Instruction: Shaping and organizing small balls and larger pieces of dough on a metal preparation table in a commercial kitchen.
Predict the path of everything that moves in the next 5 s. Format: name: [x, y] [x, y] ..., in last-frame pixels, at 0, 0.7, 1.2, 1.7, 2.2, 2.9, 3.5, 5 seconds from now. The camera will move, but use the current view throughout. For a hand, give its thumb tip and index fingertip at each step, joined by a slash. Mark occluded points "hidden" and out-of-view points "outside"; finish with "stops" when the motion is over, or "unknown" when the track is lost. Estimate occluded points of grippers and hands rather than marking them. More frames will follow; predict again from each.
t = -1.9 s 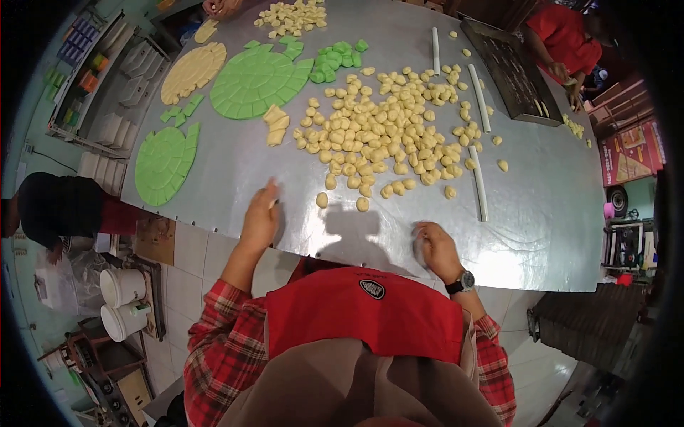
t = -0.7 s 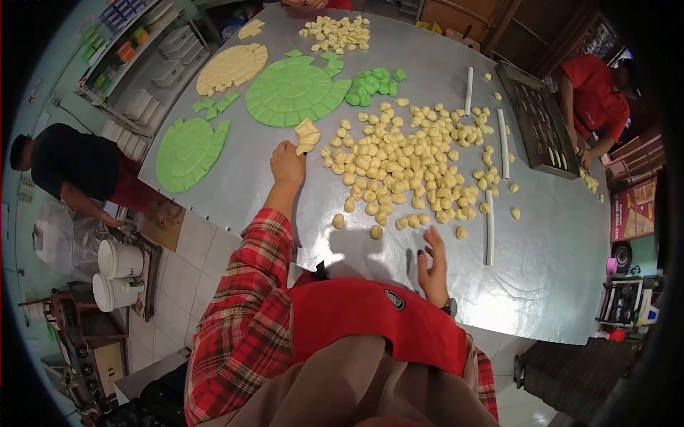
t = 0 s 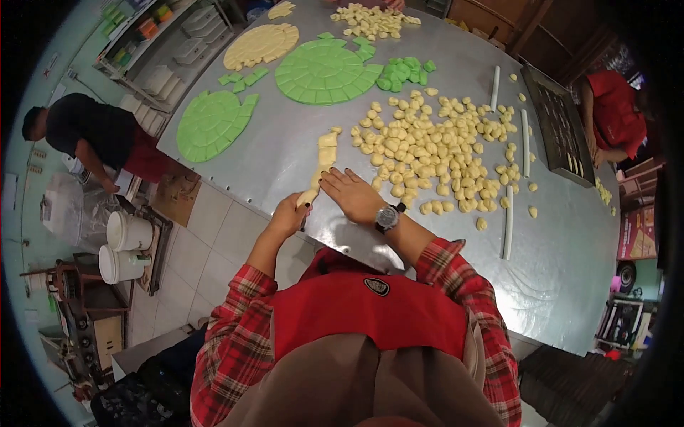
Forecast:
yellow dough strip: [325, 160] [324, 157] [324, 157] [324, 157] [325, 155] [328, 148] [328, 148] [319, 175]
small yellow dough piece: [307, 197] [341, 231] [331, 214] [323, 200] hidden hidden hidden hidden
small yellow dough piece: hidden [318, 174] [318, 174] [318, 174] [319, 173] [319, 183] [319, 193] hidden
left hand: [306, 205]/[307, 201] [344, 233]/[349, 235] [326, 216]/[338, 197] [332, 207]/[331, 184] [319, 179]/[304, 172] [349, 233]/[352, 232] [323, 207]/[329, 202] [324, 186]/[321, 180]
right hand: [340, 194]/[327, 182] [351, 245]/[352, 233] [430, 272]/[438, 249] [448, 269]/[450, 262] [433, 247]/[433, 230] [362, 246]/[356, 220] [438, 270]/[436, 260] [411, 258]/[410, 240]

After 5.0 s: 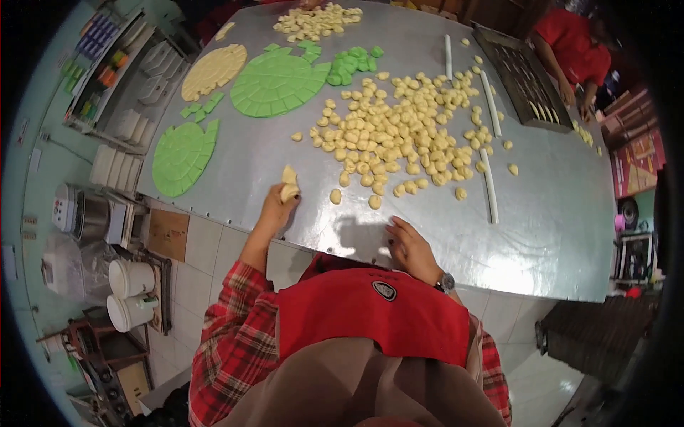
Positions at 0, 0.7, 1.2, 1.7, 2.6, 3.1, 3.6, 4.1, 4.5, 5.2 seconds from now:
yellow dough strip: [289, 184] [381, 196] [447, 206] [447, 206] [446, 206] [405, 213] hidden hidden hidden hidden
small yellow dough piece: [289, 193] [353, 217] [368, 243] hidden hidden hidden hidden hidden hidden hidden
left hand: [296, 192]/[293, 187] [355, 215]/[362, 222] [365, 244]/[367, 250] [317, 201]/[315, 180] [426, 221]/[439, 196] [405, 227]/[409, 224] [375, 226]/[374, 230] [335, 184]/[331, 158] [333, 192]/[332, 176] [316, 207]/[317, 193]
right hand: [395, 244]/[389, 226] [423, 225]/[423, 199] [377, 257]/[378, 247] [388, 247]/[383, 224] [448, 210]/[455, 206] [414, 230]/[420, 205] [397, 250]/[397, 245] [418, 224]/[416, 207] [443, 237]/[442, 231] [389, 246]/[385, 239]

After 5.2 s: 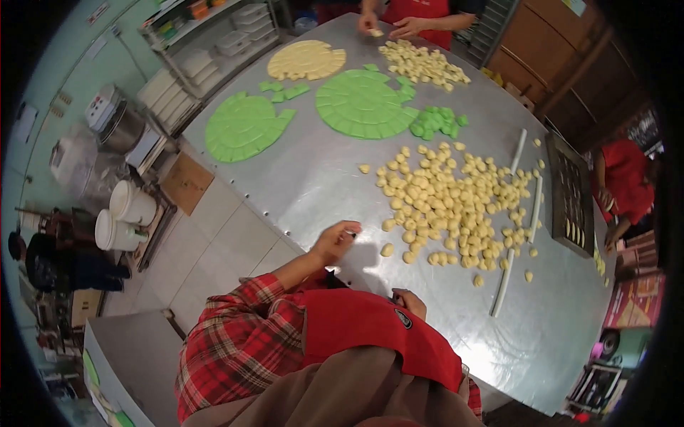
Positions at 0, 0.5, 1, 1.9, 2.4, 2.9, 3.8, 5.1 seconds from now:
green dough piece: hidden hidden hidden [296, 194] [308, 220] [319, 244] hidden [545, 285]
left hand: [352, 238]/[359, 227] [258, 244]/[259, 232] [214, 292]/[210, 283] [290, 205]/[290, 167] [342, 236]/[346, 239] [296, 197]/[300, 200] [314, 181]/[323, 165] [338, 152]/[332, 152]
right hand: [399, 299]/[398, 292] [325, 180]/[322, 173] [304, 109]/[311, 108] [297, 188]/[295, 172] [343, 243]/[344, 226] [317, 248]/[318, 245] [344, 213]/[351, 195] [501, 271]/[515, 260]

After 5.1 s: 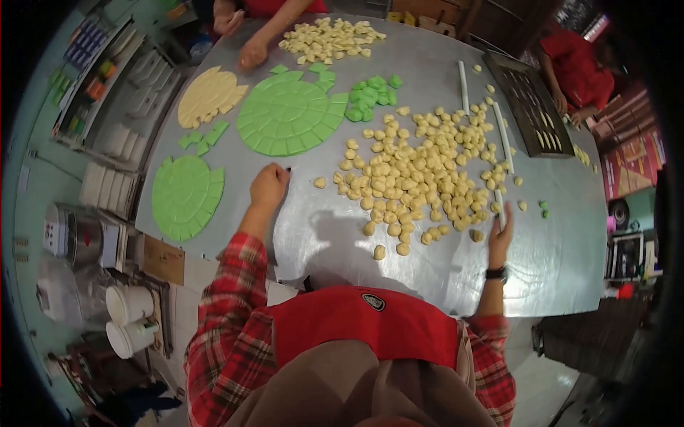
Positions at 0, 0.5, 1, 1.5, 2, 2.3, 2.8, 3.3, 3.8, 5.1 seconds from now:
green dough piece: [280, 148] [293, 145] [310, 239] [271, 221] hidden hidden hidden hidden hidden hidden
left hand: [290, 172]/[284, 174] [289, 150]/[279, 148] [311, 243]/[318, 239] [272, 229]/[277, 227] [285, 215]/[290, 198] [293, 221]/[300, 208] [293, 192]/[293, 195] [275, 171]/[271, 166] [296, 258]/[292, 267] [315, 196]/[321, 187]
right hand: [499, 219]/[509, 203] [415, 268]/[413, 249] [336, 254]/[322, 235] [315, 270]/[314, 263] [335, 235]/[339, 216] [324, 233]/[322, 215] [381, 232]/[383, 225] [418, 224]/[420, 213] [296, 266]/[295, 257] [361, 228]/[366, 219]

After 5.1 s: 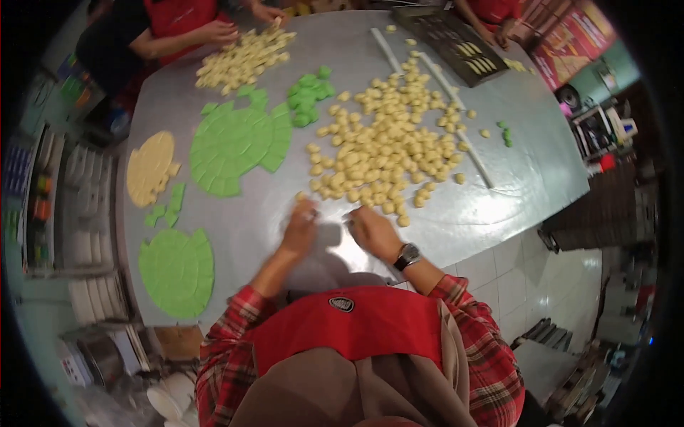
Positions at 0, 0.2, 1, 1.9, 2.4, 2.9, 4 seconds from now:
green dough piece: [271, 162] [276, 163] [303, 240] [272, 261] [265, 251] hidden hidden
clump of green dough pieces: hidden hidden hidden hidden hidden [314, 116] [332, 185]
left hand: [305, 213]/[306, 202] [272, 160]/[259, 171] [301, 238]/[304, 232] [278, 266]/[273, 246] [270, 252]/[267, 235] [321, 181]/[320, 171] [320, 197]/[324, 190]
right hand: [362, 223]/[362, 213] [477, 159]/[479, 149] [347, 254]/[332, 240] [357, 269]/[348, 256] [347, 269]/[334, 254] [429, 183]/[429, 181] [388, 221]/[383, 200]

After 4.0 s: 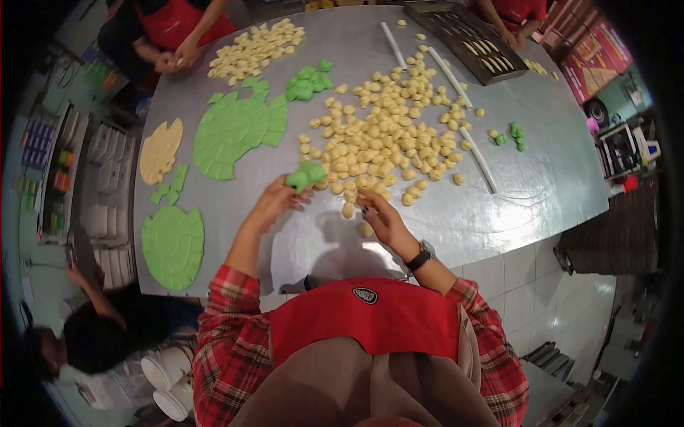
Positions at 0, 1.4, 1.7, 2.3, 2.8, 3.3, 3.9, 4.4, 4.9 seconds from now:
clump of green dough pieces: [306, 176] [239, 196] [239, 196] [239, 196] [239, 196] [239, 196] [239, 196] hidden hidden
green dough piece: hidden [248, 257] [261, 256] [279, 259] hidden hidden hidden hidden hidden
green dough strip: hidden hidden hidden hidden hidden hidden hidden [275, 144] [262, 169]
left hand: [295, 187]/[301, 181] [259, 260]/[263, 270] [269, 255]/[272, 266] [279, 259]/[281, 262] [269, 237]/[269, 217] [269, 233]/[272, 221] [279, 227]/[281, 222] [271, 164]/[265, 163] [266, 174]/[265, 171]
right hand: [362, 214]/[358, 192] [254, 267]/[236, 249] [268, 269]/[261, 251] [286, 267]/[285, 262] [302, 253]/[295, 233] [303, 245]/[295, 227] [447, 187]/[445, 178] [370, 240]/[360, 232] [369, 234]/[360, 225]

